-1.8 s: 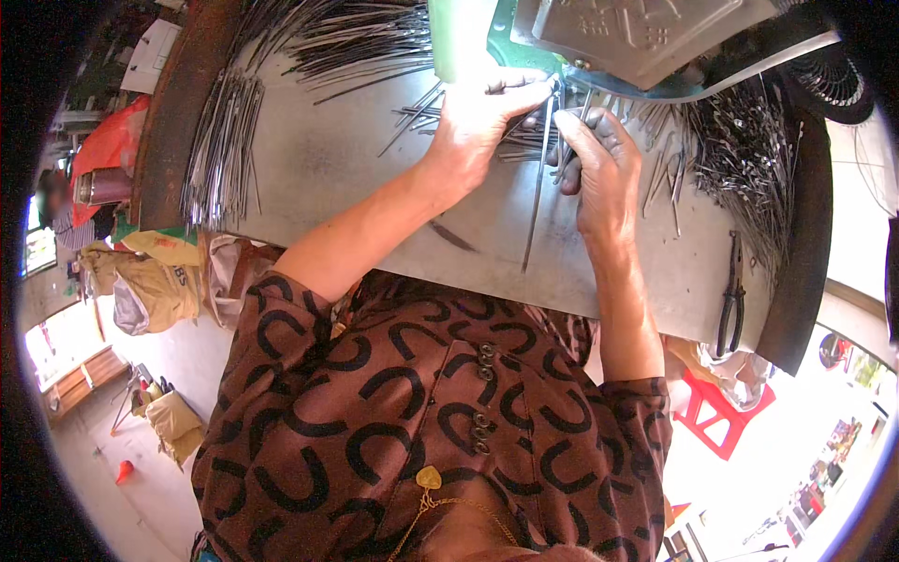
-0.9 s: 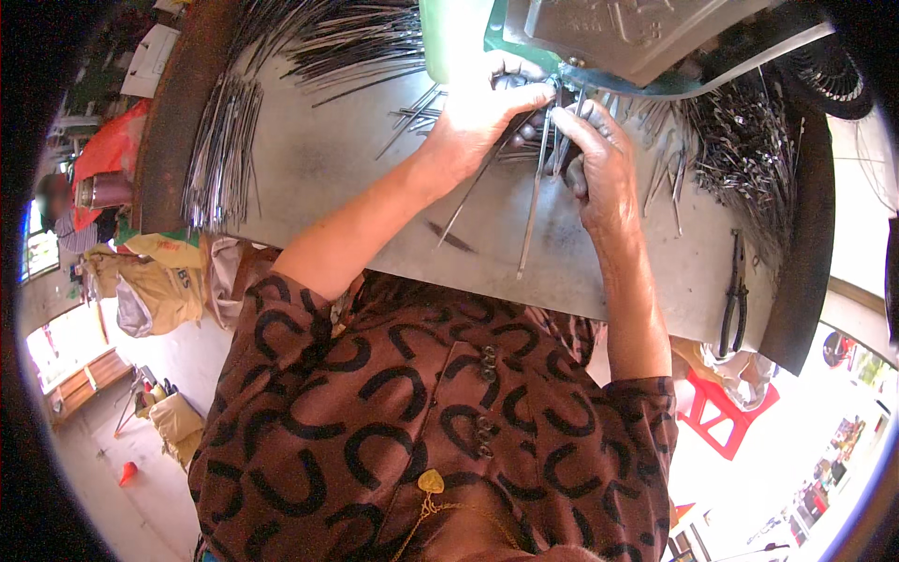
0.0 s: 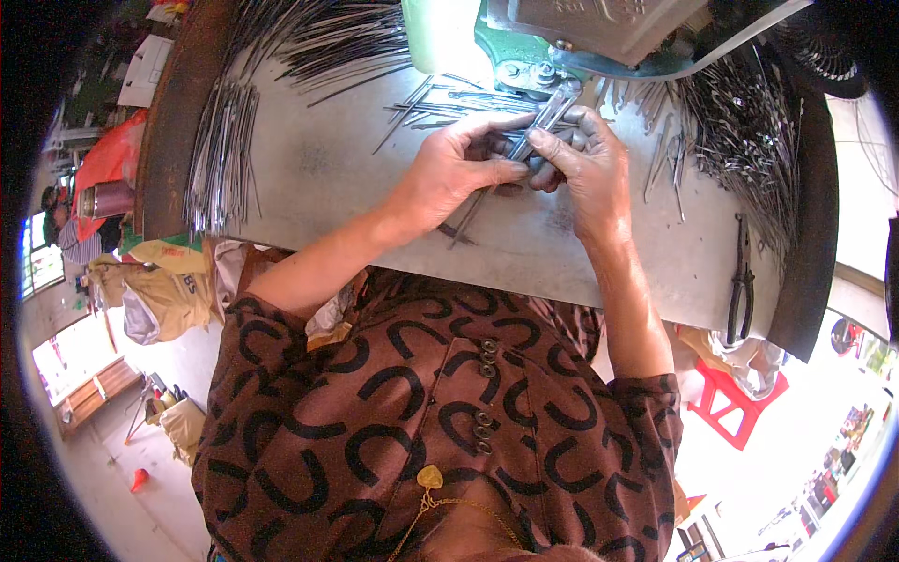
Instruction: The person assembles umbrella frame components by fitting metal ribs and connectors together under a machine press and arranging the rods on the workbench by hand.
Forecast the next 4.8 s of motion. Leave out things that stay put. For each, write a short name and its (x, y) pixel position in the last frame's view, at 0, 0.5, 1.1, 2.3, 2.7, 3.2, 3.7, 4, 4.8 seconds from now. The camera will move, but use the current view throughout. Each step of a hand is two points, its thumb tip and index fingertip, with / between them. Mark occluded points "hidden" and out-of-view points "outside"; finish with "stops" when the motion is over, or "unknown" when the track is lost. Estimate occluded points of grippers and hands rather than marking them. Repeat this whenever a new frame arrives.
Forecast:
hinged metal umbrella rib assembly: (514, 155) (540, 81) (545, 72) stops
left hand: (521, 167)/(528, 122) (477, 65)/(474, 61) (482, 52)/(486, 46) (491, 57)/(498, 54) (481, 55)/(487, 49) (495, 58)/(503, 53) (489, 58)/(494, 53) (488, 53)/(494, 46) (494, 52)/(497, 47)
right hand: (537, 132)/(546, 125) (612, 101)/(601, 95) (625, 109)/(601, 105) (624, 103)/(602, 104) (608, 102)/(588, 102) (627, 104)/(601, 103) (615, 103)/(593, 103) (622, 101)/(599, 101) (616, 107)/(592, 109)

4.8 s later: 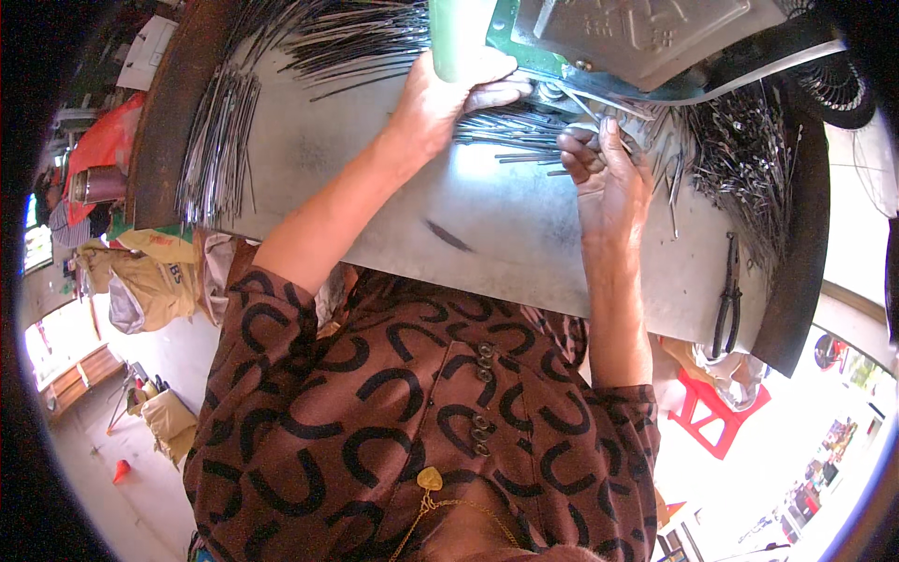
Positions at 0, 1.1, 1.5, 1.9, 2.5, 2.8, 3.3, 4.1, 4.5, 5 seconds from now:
hinged metal umbrella rib assembly: (551, 81) (554, 80) (457, 131) (458, 153) (482, 160) (482, 160) (483, 161) (517, 182) (525, 172) (541, 176)
thin wire rib with connector: hidden hidden hidden hidden (557, 199) (554, 198) (561, 204) (571, 215) (577, 203) (585, 205)
left hand: (503, 61)/(506, 56) (482, 44)/(484, 41) (476, 45)/(487, 48) (487, 58)/(494, 62) (540, 92)/(543, 80) (543, 91)/(546, 79) (545, 91)/(551, 78) (549, 121)/(550, 118) (559, 103)/(543, 97) (564, 100)/(553, 98)
right hand: (620, 123)/(595, 123) (640, 115)/(612, 113) (723, 207)/(731, 193) (723, 203)/(726, 190) (569, 112)/(561, 122) (565, 99)/(557, 106) unknown

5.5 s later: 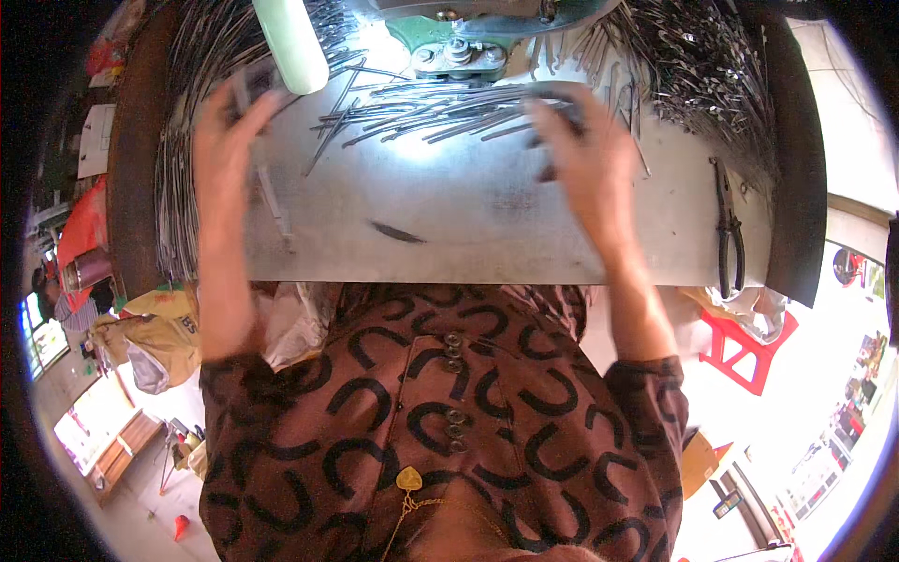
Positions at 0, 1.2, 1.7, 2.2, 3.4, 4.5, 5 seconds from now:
short metal strut: hidden (598, 145) (478, 193) (476, 86) (477, 76) (477, 202) (495, 134)
grooved metal rib: hidden (508, 100) (408, 75) (422, 79) (430, 86) hidden (517, 145)
left hand: (275, 95)/(251, 79) (496, 123)/(500, 109) (418, 80)/(427, 62) (434, 61)/(449, 47) (442, 67)/(458, 51) (337, 75)/(326, 64) (313, 63)/(300, 46)
right hand: (535, 104)/(538, 103) (631, 168)/(638, 154) (483, 202)/(482, 183) (476, 85)/(480, 74) (475, 79)/(478, 80) (482, 193)/(485, 181) (498, 158)/(499, 158)

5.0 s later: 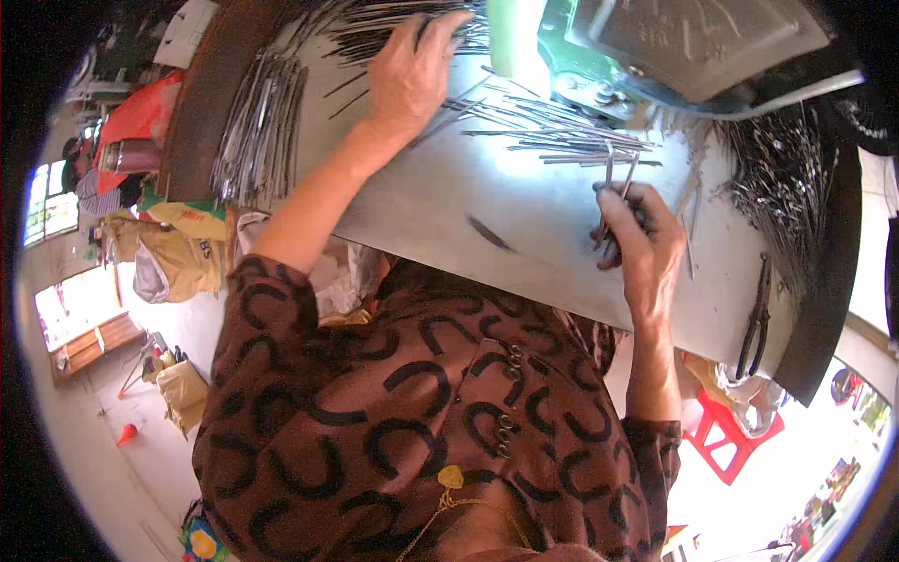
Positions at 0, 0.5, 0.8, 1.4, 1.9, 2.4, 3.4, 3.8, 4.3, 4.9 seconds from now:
short metal strut: (608, 176) (606, 129) (606, 126) (606, 124) (607, 120) (606, 120) hidden hidden hidden hidden
grooved metal rib: (624, 192) (623, 135) (624, 131) (623, 131) (620, 132) (621, 133) (613, 139) (616, 135) (619, 143) hidden
hinged metal umbrella rib assembly: hidden (526, 165) (526, 163) (523, 169) (531, 172) (543, 169) (571, 173) (573, 169) (584, 174) (558, 166)
left hand: (462, 44)/(457, 24) (590, 96)/(592, 93) (585, 95)/(591, 85) (589, 99)/(599, 83) (586, 98)/(592, 87) (584, 108)/(584, 97) (595, 101)/(598, 89) (596, 98)/(601, 84) (604, 95)/(597, 83) (564, 160)/(570, 127)
right hand: (607, 198)/(602, 198) (619, 119)/(609, 125) (619, 112)/(607, 115) (618, 110)/(606, 110) (611, 109)/(603, 118) (612, 111)/(604, 122) (602, 128)/(597, 138) (602, 124)/(597, 132) (611, 121)/(603, 122) (583, 139)/(588, 127)

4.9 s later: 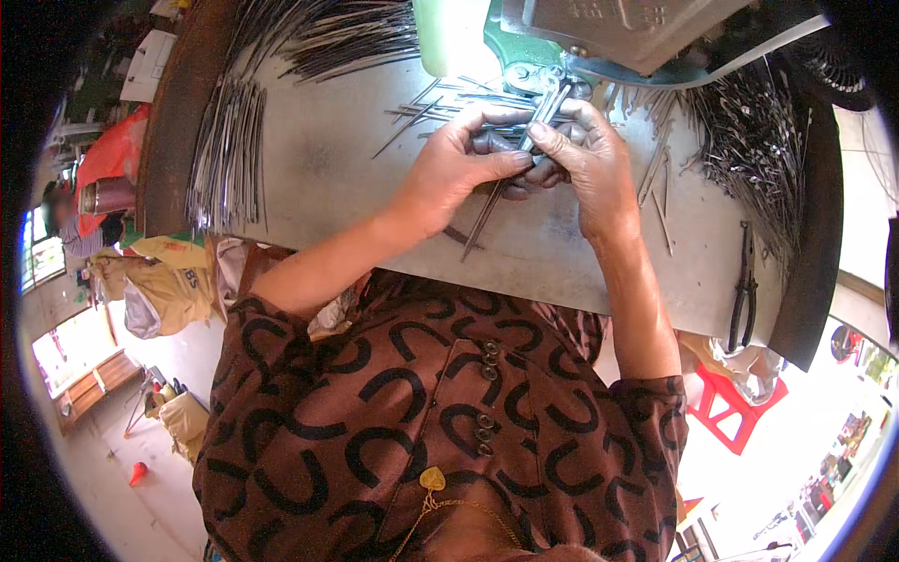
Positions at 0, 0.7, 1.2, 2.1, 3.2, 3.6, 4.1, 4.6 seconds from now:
hinged metal umbrella rib assembly: (515, 159) (523, 164) (535, 133) (542, 75) (560, 64) (465, 118) (486, 160) (483, 158)
left hand: (520, 151)/(525, 117) (526, 163)/(545, 135) (522, 146)/(546, 114) (495, 64)/(498, 55) (471, 46)/(472, 40) (454, 39)/(465, 41) (506, 69)/(508, 63) (543, 82)/(547, 70)
right hand: (538, 128)/(543, 116) (561, 139)/(572, 124) (587, 123)/(576, 119) (619, 111)/(607, 101) (644, 100)/(618, 98) (736, 185)/(747, 177) (674, 166)/(668, 137) (563, 94)/(556, 102)

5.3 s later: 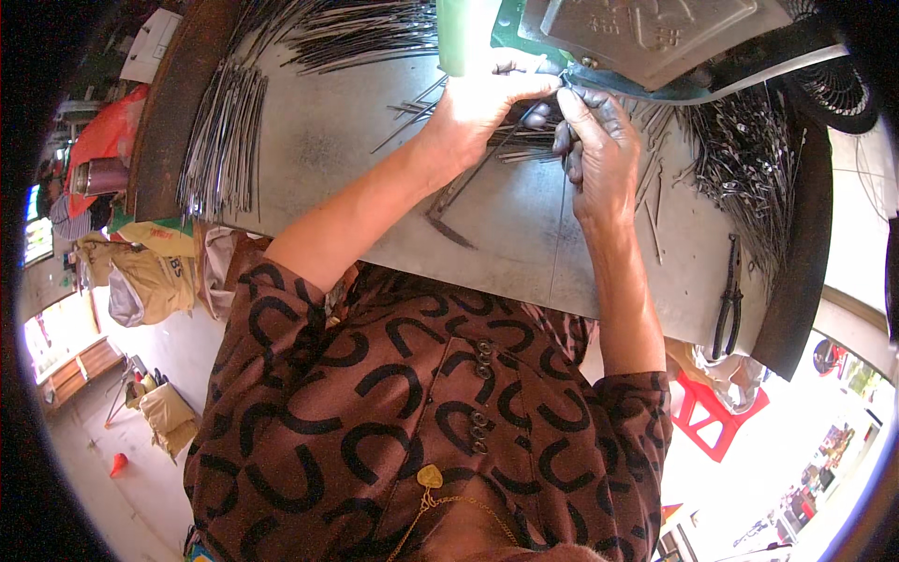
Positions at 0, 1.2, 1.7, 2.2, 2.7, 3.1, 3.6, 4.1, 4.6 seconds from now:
hinged metal umbrella rib assembly: (487, 155) (525, 180) (535, 164) (533, 174) (351, 136) (290, 145) stops
thin wire rib with connector: (562, 197) (578, 216) (580, 199) (579, 200) hidden hidden hidden hidden hidden
short metal strut: hidden hidden hidden hidden hidden (655, 216) (653, 220) (639, 196) (579, 139)
grooved metal rib: hidden hidden hidden hidden hidden hidden (600, 155) (537, 114) (523, 94)
left hand: (545, 83)/(553, 78) (561, 114)/(558, 113) (559, 98)/(552, 96) (564, 102)/(559, 100) (409, 64)/(397, 45) (563, 164)/(562, 146) (599, 160)/(595, 145) (538, 121)/(544, 110) (542, 84)/(546, 78)
right hand: (572, 96)/(562, 101) (574, 128)/(566, 128) (575, 109)/(565, 111) (573, 109)/(565, 113) (602, 185)/(604, 174) (659, 243)/(671, 241) (660, 249)/(669, 250) (626, 204)/(626, 201) (585, 164)/(581, 155)

